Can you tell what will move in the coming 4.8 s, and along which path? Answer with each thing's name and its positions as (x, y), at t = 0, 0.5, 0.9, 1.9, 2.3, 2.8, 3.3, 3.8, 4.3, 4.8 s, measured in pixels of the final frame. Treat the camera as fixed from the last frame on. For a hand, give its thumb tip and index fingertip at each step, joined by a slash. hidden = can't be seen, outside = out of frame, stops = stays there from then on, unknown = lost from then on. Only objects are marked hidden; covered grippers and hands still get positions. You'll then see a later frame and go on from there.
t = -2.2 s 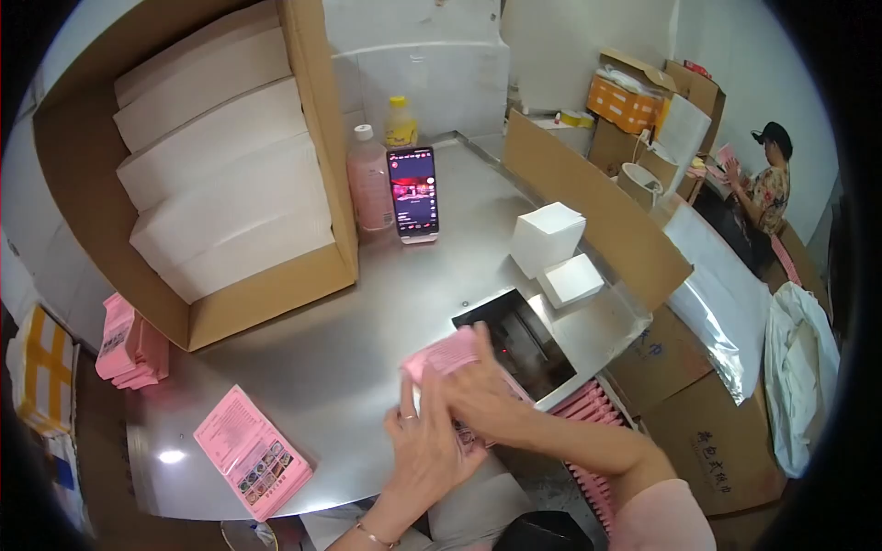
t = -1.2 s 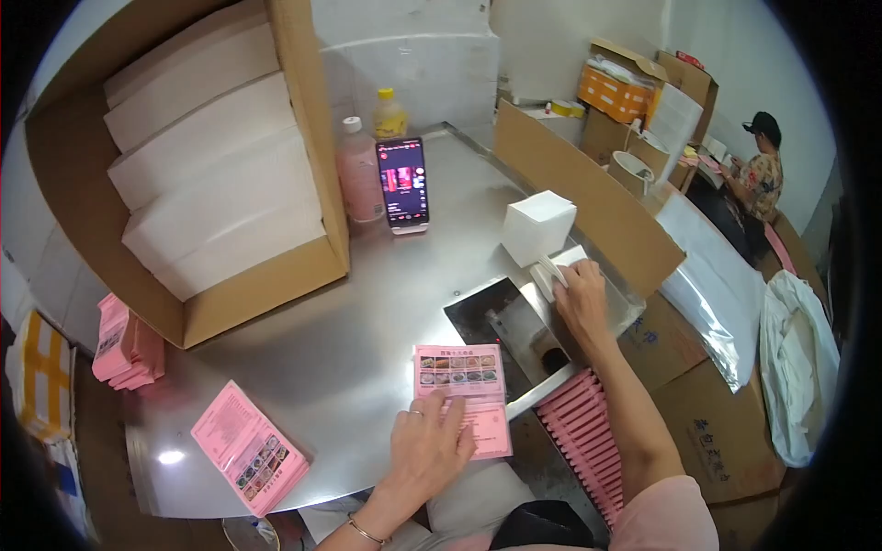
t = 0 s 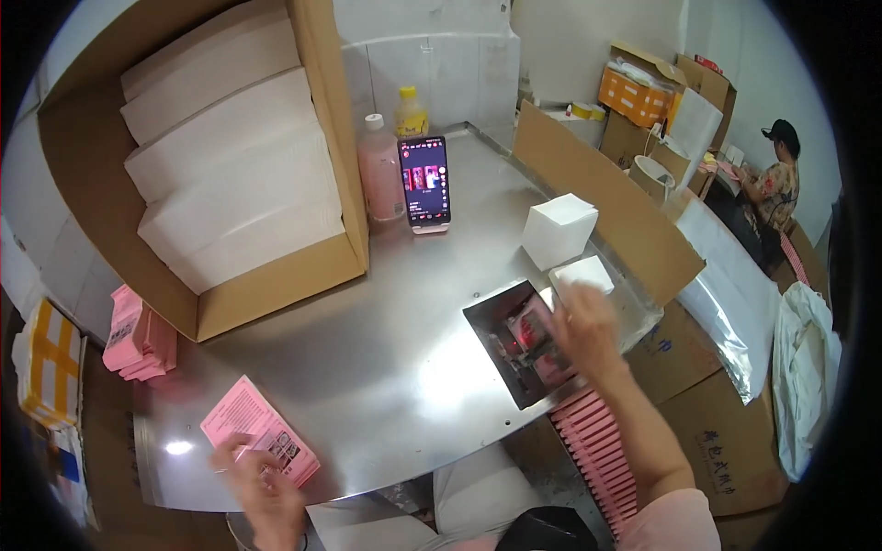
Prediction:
pink printed sleeve: (258, 434) (337, 397) (474, 400) (442, 397) (443, 397) (469, 407) (486, 354) (545, 346) (545, 346) hidden
pink printed sleeve: hidden (262, 441) (262, 441) (262, 441) (262, 441) (262, 441) (262, 441) (259, 423) (266, 425) (248, 422)
folded white tissue: (580, 277) (584, 273) (453, 441) hidden hidden hidden hidden hidden hidden hidden
folded white tissue: hidden hidden (585, 280) (567, 298) (587, 280) (576, 289) hidden hidden hidden hidden
folded white tissue: hidden hidden hidden hidden hidden hidden (589, 292) (577, 298) (585, 200) (567, 217)
left hand: (288, 472)/(288, 458) (350, 442)/(357, 430) (458, 449)/(451, 406) (455, 426)/(429, 395) (458, 422)/(433, 392) (459, 436)/(459, 401) (442, 453)/(445, 402) (275, 437)/(250, 406) (269, 448)/(256, 432) (255, 434)/(252, 431)
right hand: (550, 315)/(559, 308) (583, 282)/(585, 284) (475, 460)/(454, 441) (568, 317)/(568, 304) (582, 293)/(586, 295) (576, 319)/(570, 294) (484, 351)/(482, 343) (561, 325)/(573, 312) (585, 207)/(584, 198) (558, 230)/(561, 231)

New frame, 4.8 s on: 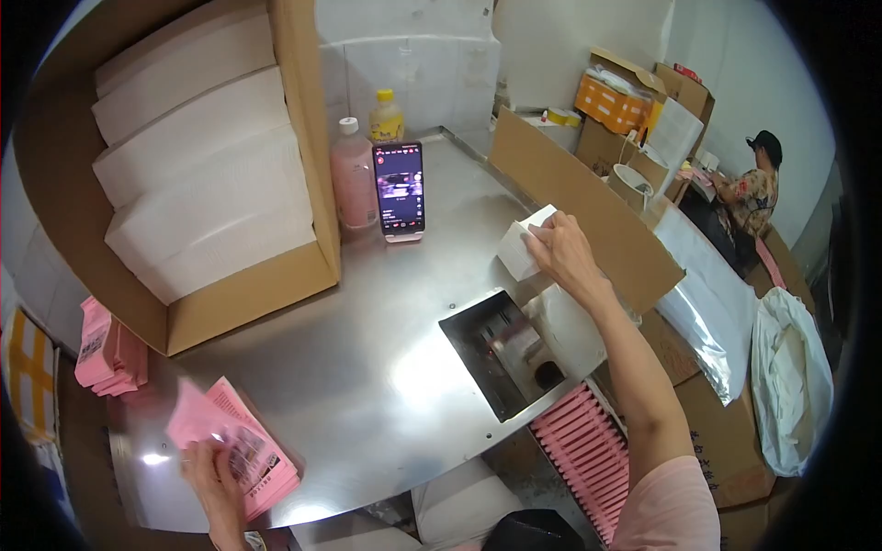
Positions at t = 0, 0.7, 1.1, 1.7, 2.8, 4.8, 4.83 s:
pink printed sleeve: (220, 444) (430, 405) (410, 411) (405, 419) (485, 350) hidden hidden
pink printed sleeve: hidden (237, 447) (237, 447) (237, 447) (237, 447) (412, 407) (412, 407)
tall stack of white tissues: (528, 244) (528, 244) (532, 242) (549, 283) stops
left hand: (228, 455)/(225, 453) (450, 452)/(416, 397) (433, 442)/(407, 410) (437, 444)/(406, 414) (402, 480)/(398, 441) (432, 439)/(406, 408) (431, 438)/(407, 407)
right hand: (528, 239)/(532, 240) (444, 423)/(433, 408) (526, 249)/(532, 221) (545, 284)/(550, 268) (487, 363)/(484, 354) (554, 284)/(553, 280) (556, 285)/(554, 278)

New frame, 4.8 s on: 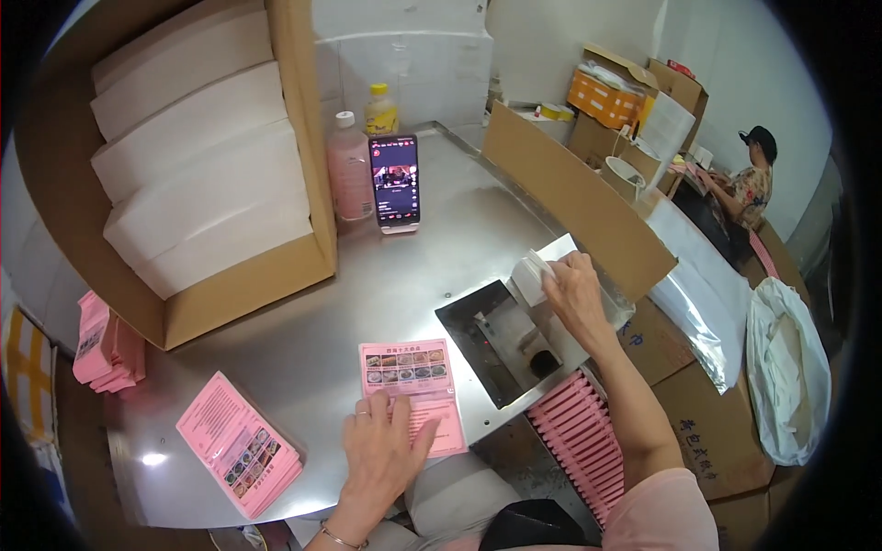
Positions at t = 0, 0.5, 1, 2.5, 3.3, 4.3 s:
pink printed sleeve: (411, 397) (428, 393) (492, 354) hidden hidden hidden
pink printed sleeve: (237, 442) (237, 442) (237, 442) (419, 397) (397, 411) (428, 395)
left hand: (430, 428)/(405, 397) (445, 439)/(435, 381) (263, 484)/(254, 462) (420, 428)/(427, 412) (431, 439)/(400, 396) (448, 448)/(438, 393)
right hand: (551, 276)/(548, 269) (431, 410)/(413, 390) (516, 325)/(514, 314) (544, 275)/(547, 267) (464, 384)/(457, 373) (434, 410)/(421, 384)

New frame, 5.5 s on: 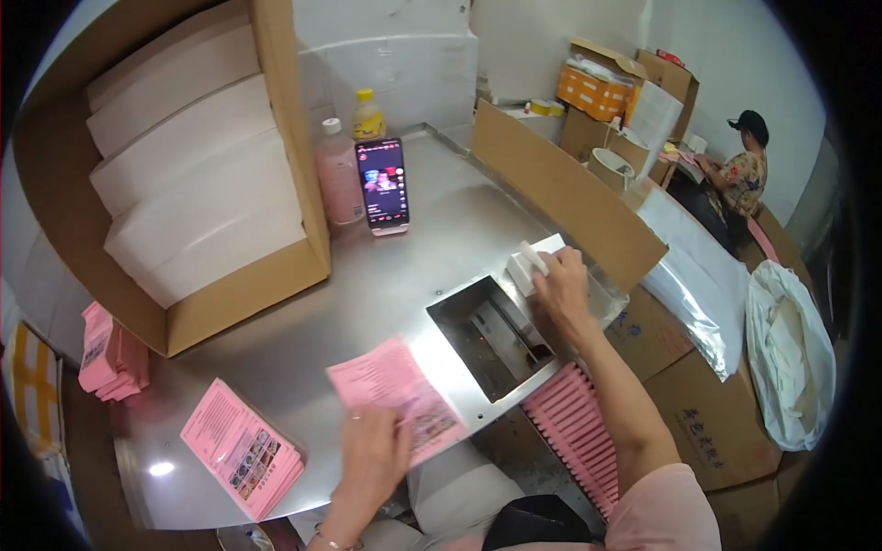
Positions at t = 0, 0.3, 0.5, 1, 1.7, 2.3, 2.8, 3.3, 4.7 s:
pink printed sleeve: (395, 404) (426, 400) (418, 372) (397, 400) (422, 390) (502, 339) (502, 339) hidden hidden
pink printed sleeve: (241, 448) (241, 448) (241, 448) (241, 448) (241, 448) (240, 444) (333, 416) (433, 406) (430, 396)
folded white tissue: (537, 258) (417, 452) hidden hidden hidden hidden hidden hidden hidden
folded white tissue: hidden hidden hidden hidden (535, 268) (535, 268) (535, 271) (440, 388) hidden
folded white tissue: hidden hidden hidden hidden hidden hidden hidden (543, 276) (434, 439)
left hand: (400, 427)/(396, 423) (422, 456)/(403, 405) (454, 423)/(403, 370) (417, 425)/(389, 396) (434, 432)/(416, 374) (247, 473)/(237, 454) (336, 440)/(335, 427) (432, 445)/(419, 414) (424, 441)/(411, 393)
right hand: (539, 271)/(541, 259) (444, 479)/(425, 462) (416, 406)/(410, 388) (527, 276)/(530, 277) (423, 410)/(409, 386) (509, 302)/(517, 290) (535, 277)/(538, 281) (467, 401)/(452, 382) (453, 442)/(433, 425)

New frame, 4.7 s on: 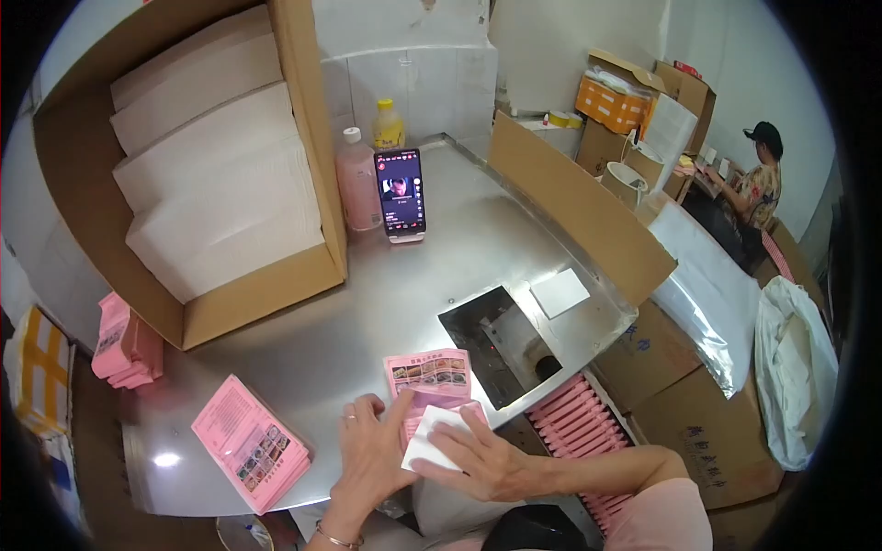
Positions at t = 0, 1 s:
pink printed sleeve: (436, 399) (523, 346)
tall stack of white tissues: (560, 292) (590, 298)
left hand: (427, 443)/(417, 395) (433, 443)/(425, 416)
right hand: (455, 446)/(436, 427) (574, 320)/(579, 307)

